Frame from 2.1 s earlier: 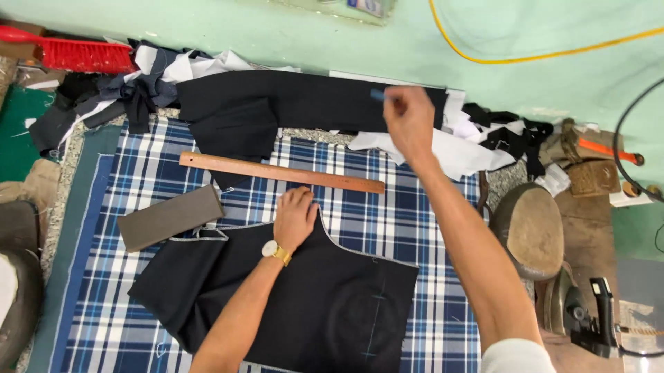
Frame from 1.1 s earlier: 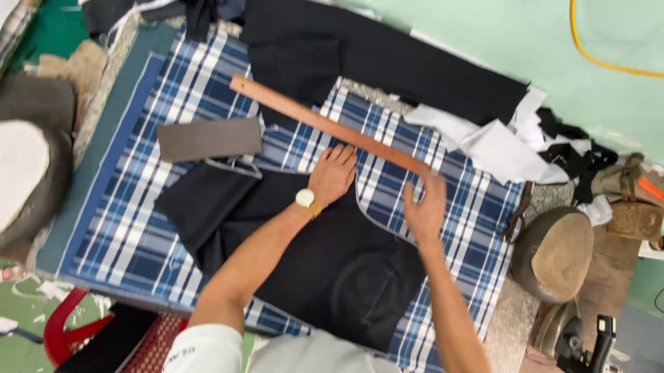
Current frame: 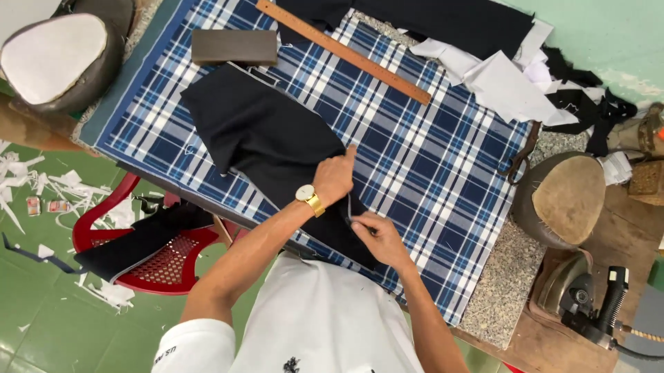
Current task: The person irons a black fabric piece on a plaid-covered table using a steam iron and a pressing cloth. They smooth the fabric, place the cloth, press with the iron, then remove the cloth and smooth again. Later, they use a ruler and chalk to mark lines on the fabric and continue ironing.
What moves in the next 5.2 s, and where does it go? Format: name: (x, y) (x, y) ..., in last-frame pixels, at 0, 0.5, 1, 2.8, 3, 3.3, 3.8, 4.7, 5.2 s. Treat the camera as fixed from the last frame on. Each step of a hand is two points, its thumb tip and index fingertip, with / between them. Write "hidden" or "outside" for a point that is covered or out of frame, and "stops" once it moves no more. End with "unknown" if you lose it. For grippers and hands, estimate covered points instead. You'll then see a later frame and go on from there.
black trouser fabric panel: (285, 155) (356, 214) (411, 183) (381, 73) (363, 78) (330, 134) (320, 151) (318, 161) (338, 69)
left hand: (347, 175)/(352, 148) (462, 282)/(503, 294) (373, 176)/(395, 150) (181, 17)/(199, 10) unknown
right hand: (352, 225)/(346, 222) (424, 223)/(411, 188) (504, 178)/(499, 156) (607, 187)/(614, 159) (545, 219)/(543, 196) (461, 247)/(457, 233) (474, 260)/(470, 247) (475, 203)/(474, 201) (583, 178)/(580, 163)

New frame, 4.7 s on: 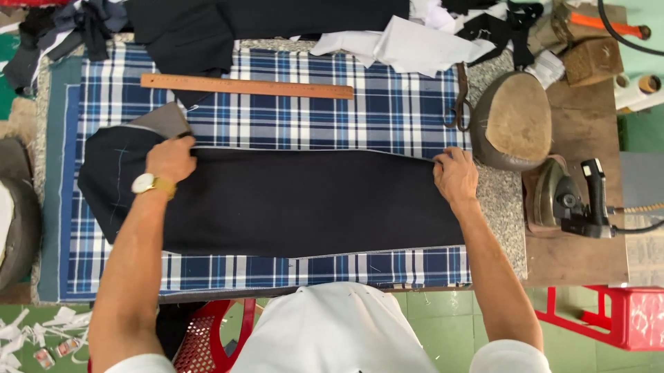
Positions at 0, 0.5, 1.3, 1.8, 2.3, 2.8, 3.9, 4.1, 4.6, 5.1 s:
black trouser fabric panel: (275, 200) (233, 124) (265, 190) (267, 189) (267, 188) (272, 187) (261, 190) stops
grey rectangular block: (164, 120) (164, 120) (164, 120) (121, 105) stops
left hand: (192, 157)/(192, 147) (41, 130)/(30, 127) (143, 218)/(141, 207) (179, 122)/(147, 111) (238, 172)/(226, 166) (268, 148)/(265, 151) (322, 217)/(312, 188) (343, 213)/(332, 188) (402, 236)/(396, 215) (203, 241)/(177, 234)
right hand: (436, 163)/(435, 161) (512, 116)/(502, 104) (428, 223)/(423, 219) (427, 231)/(425, 218) (429, 230)/(425, 220) (427, 238)/(429, 226) (517, 204)/(545, 185) (570, 197)/(602, 175) (571, 172)/(575, 180) unknown

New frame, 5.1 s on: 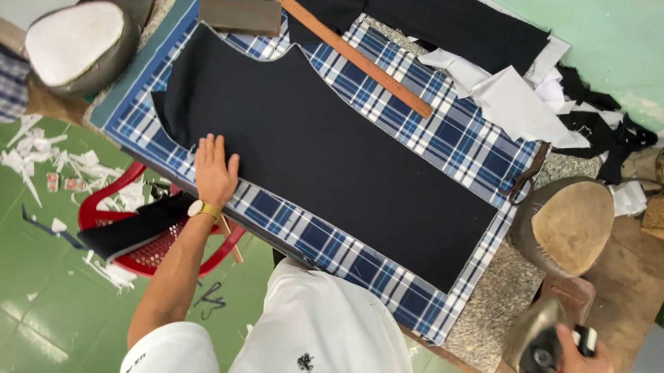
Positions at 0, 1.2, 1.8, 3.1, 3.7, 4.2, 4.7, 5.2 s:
steam iron: hidden (310, 84) (446, 224) (282, 110) (365, 223) (463, 292) (311, 193) (367, 167)
left hand: (237, 155)/(221, 136) (226, 122)/(218, 100) (228, 122)/(221, 98) (200, 113)/(202, 108) (213, 114)/(210, 109) stops

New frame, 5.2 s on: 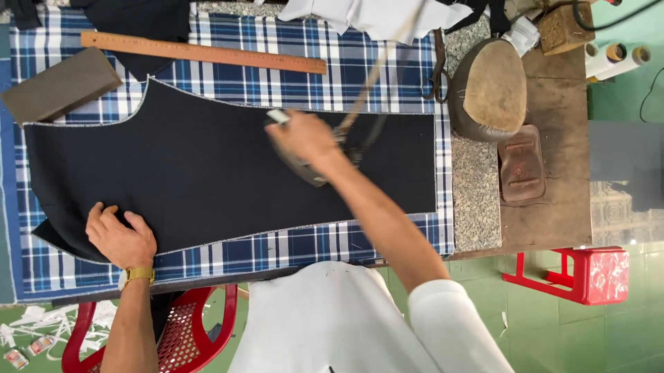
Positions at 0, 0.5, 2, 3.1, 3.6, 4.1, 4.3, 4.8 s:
steam iron: (308, 153) (443, 153) (206, 119) (371, 171) (165, 170) (110, 173) (130, 207) (232, 233)
left hand: (126, 214)/(116, 210) (124, 214)/(113, 210) (119, 215)/(106, 211) (120, 216)/(106, 212) (102, 254)/(85, 251) (94, 285)/(78, 279) stops
right hand: (269, 126)/(285, 125) (437, 110)/(452, 132) (161, 91)/(188, 102) (353, 144)/(368, 149) (106, 166)/(140, 151) (46, 173)/(79, 161) (69, 228)/(95, 209) (187, 252)/(205, 240)

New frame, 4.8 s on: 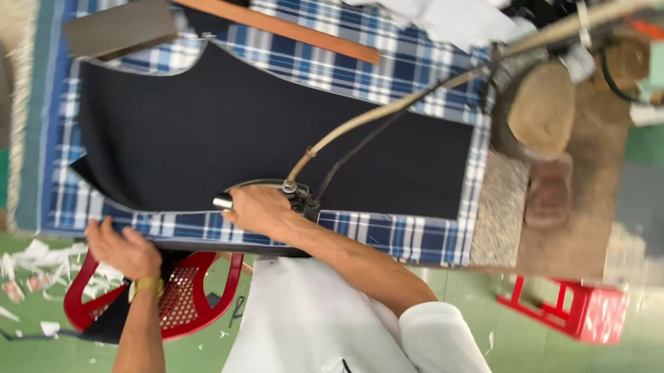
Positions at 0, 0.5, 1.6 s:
steam iron: (268, 204) (454, 189) (238, 151)
right hand: (225, 213)/(241, 206) (453, 159)/(460, 169) (181, 139)/(212, 135)

